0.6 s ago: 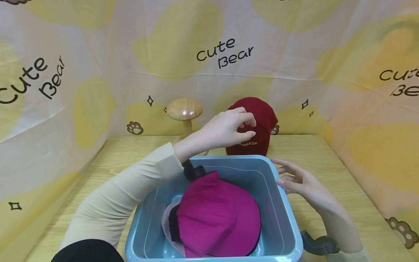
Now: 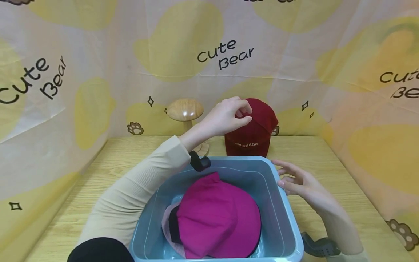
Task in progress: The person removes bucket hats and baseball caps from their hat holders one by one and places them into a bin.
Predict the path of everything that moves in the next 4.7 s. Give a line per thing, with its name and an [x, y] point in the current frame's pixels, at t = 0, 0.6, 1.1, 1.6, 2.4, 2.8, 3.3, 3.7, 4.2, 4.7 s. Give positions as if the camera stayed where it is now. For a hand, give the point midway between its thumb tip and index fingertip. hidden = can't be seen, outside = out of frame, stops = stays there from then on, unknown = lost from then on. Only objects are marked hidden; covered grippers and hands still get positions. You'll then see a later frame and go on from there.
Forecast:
dark red baseball cap with white lettering: [251, 129] [251, 129] [251, 129] [251, 129] [246, 128] [248, 129] [249, 129] [251, 126] [251, 122] [255, 121]
left hand: [248, 117] [246, 106] [246, 109] [246, 112] [246, 115] [246, 114] [247, 106] [251, 99] [251, 90] [252, 92]

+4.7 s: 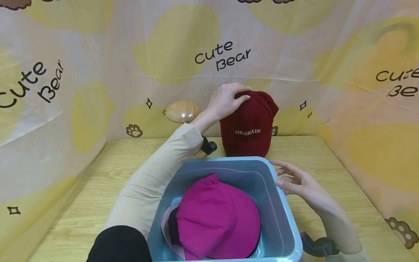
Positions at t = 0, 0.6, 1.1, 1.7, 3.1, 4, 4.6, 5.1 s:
dark red baseball cap with white lettering: [247, 124] [242, 122] [231, 121] [229, 120] [229, 154] [232, 187] [228, 198] [220, 201]
left hand: [249, 93] [246, 90] [238, 88] [236, 89] [233, 121] [231, 152] [220, 163] [215, 168]

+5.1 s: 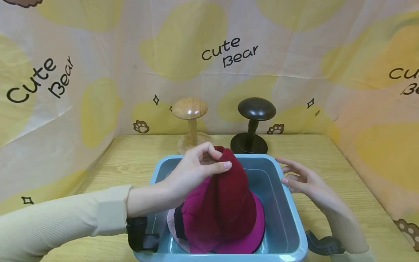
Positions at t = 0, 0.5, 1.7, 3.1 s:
dark red baseball cap with white lettering: [228, 198] [235, 205] [233, 217] [233, 216]
left hand: [223, 165] [223, 168] [221, 201] [214, 213]

